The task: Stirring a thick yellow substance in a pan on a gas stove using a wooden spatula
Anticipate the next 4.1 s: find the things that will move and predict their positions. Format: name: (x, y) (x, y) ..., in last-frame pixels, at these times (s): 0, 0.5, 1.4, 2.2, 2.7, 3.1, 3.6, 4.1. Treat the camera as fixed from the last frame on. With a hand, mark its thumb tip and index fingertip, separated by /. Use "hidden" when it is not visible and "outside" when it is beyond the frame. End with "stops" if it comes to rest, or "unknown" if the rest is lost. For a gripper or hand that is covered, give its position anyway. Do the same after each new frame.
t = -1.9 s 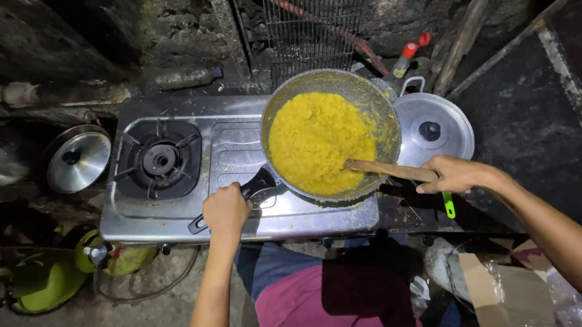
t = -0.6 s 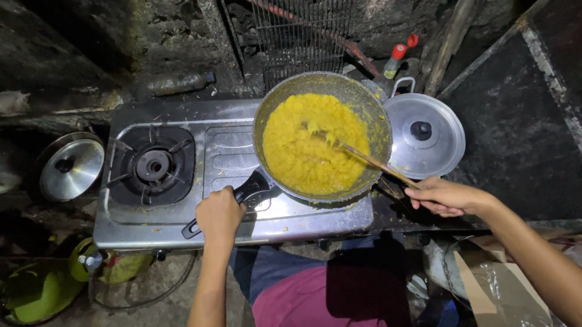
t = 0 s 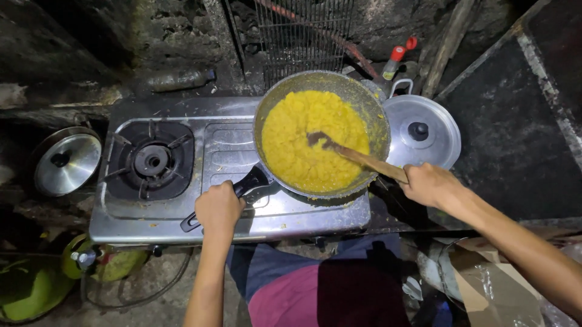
wooden spatula: (366, 161) (411, 139) (377, 153) (378, 145) (350, 144) (381, 127) (403, 170) (418, 147)
right hand: (404, 186)/(409, 184) (476, 172)/(488, 166) (433, 182)/(435, 178) (432, 189)/(439, 179) (412, 164)/(411, 168) (433, 155)/(435, 158) (476, 195)/(485, 187) (488, 146)/(502, 149)

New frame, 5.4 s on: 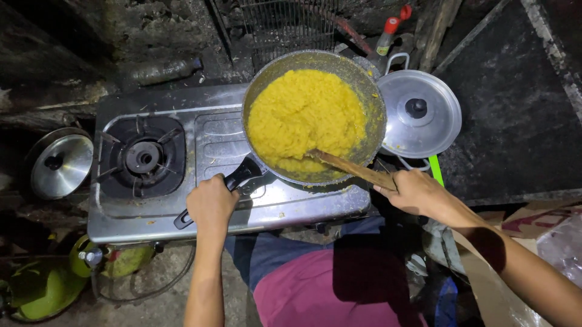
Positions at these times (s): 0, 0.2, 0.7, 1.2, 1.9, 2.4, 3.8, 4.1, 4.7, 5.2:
wooden spatula: (350, 168) (349, 165) (344, 159) (349, 154) (395, 125) (404, 132) (347, 146) (343, 140) (368, 149) (402, 113)
right hand: (381, 189)/(396, 194) (377, 189)/(394, 195) (378, 190)/(392, 201) (376, 187)/(386, 202) (459, 161)/(478, 159) (466, 152)/(484, 148) (386, 179)/(394, 187) (382, 174)/(401, 187) (403, 196)/(430, 207) (487, 134)/(505, 141)

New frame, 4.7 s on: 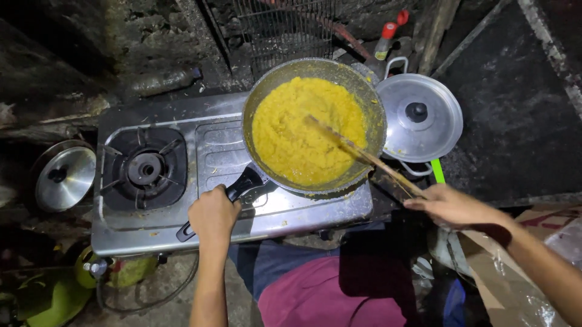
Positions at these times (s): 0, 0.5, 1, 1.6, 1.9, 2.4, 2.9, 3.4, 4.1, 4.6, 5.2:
wooden spatula: (368, 157) (402, 121) (405, 100) (372, 175) (348, 177) (333, 175) (332, 166) (349, 153) (399, 123) (378, 114) (372, 114)
right hand: (406, 204)/(434, 215) (488, 142)/(507, 148) (481, 88)/(485, 81) (425, 190)/(431, 190) (384, 204)/(395, 203) (370, 205)/(383, 214) (361, 201)/(376, 217) (381, 203)/(399, 219) (464, 144)/(468, 152) (422, 130)/(428, 120) (413, 131)/(414, 118)

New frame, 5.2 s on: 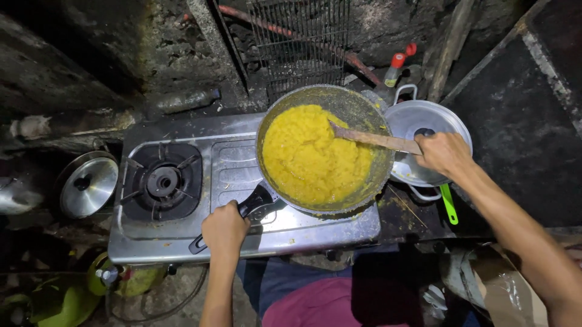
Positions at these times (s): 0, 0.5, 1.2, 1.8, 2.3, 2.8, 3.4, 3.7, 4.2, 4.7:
wooden spatula: (379, 140) (375, 148) (391, 148) (380, 142) (374, 154) (394, 174) (392, 129) (406, 127) (381, 165) (378, 172)
right hand: (420, 158)/(421, 145) (418, 163)/(424, 154) (447, 160)/(464, 158) (426, 162)/(431, 161) (419, 174)/(422, 166) (445, 196)/(457, 182) (474, 132)/(475, 135) (478, 132)/(481, 130) (417, 181)/(423, 175) (413, 191)/(415, 188)

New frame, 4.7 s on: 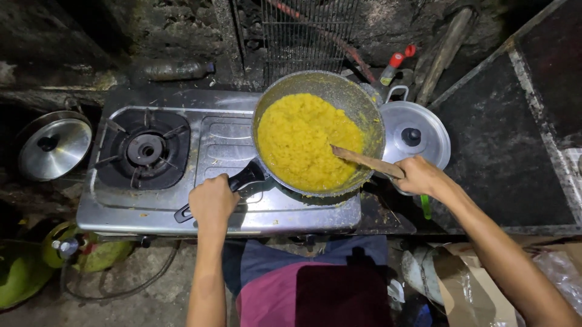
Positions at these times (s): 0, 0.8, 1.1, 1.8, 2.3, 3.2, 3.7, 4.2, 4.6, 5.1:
wooden spatula: (368, 162) (356, 164) (351, 162) (356, 158) (393, 138) (371, 180) (355, 182) (348, 176) (346, 165) (363, 146)
right hand: (399, 182)/(400, 181) (391, 189)/(404, 194) (391, 190)/(407, 194) (394, 195)/(410, 197) (464, 163)/(465, 154) (410, 198)/(415, 197) (389, 209)/(401, 214) (380, 210)/(399, 219) (371, 209)/(386, 221) (388, 204)/(402, 216)

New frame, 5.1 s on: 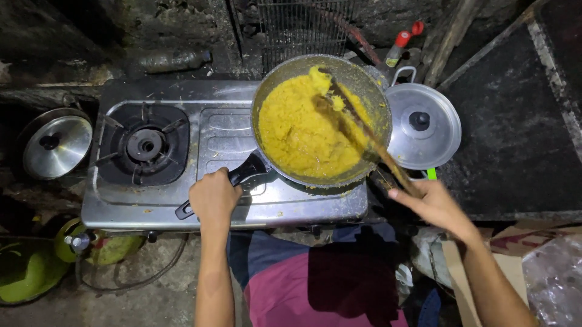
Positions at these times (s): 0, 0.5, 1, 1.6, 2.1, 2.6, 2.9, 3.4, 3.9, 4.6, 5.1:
wooden spatula: (368, 134) (372, 139) (382, 134) (403, 87) (408, 74) (425, 132) (414, 168) (348, 188) (328, 165) (343, 166) (367, 163)
right hand: (395, 194)/(410, 206) (415, 191)/(422, 181) (423, 184)/(430, 176) (484, 86)/(486, 94) (502, 55)/(490, 61) (514, 130)/(514, 135) (492, 190)/(491, 179) (373, 231)/(386, 234) (352, 228)/(358, 238) (350, 234)/(360, 243) (376, 217)/(391, 214)

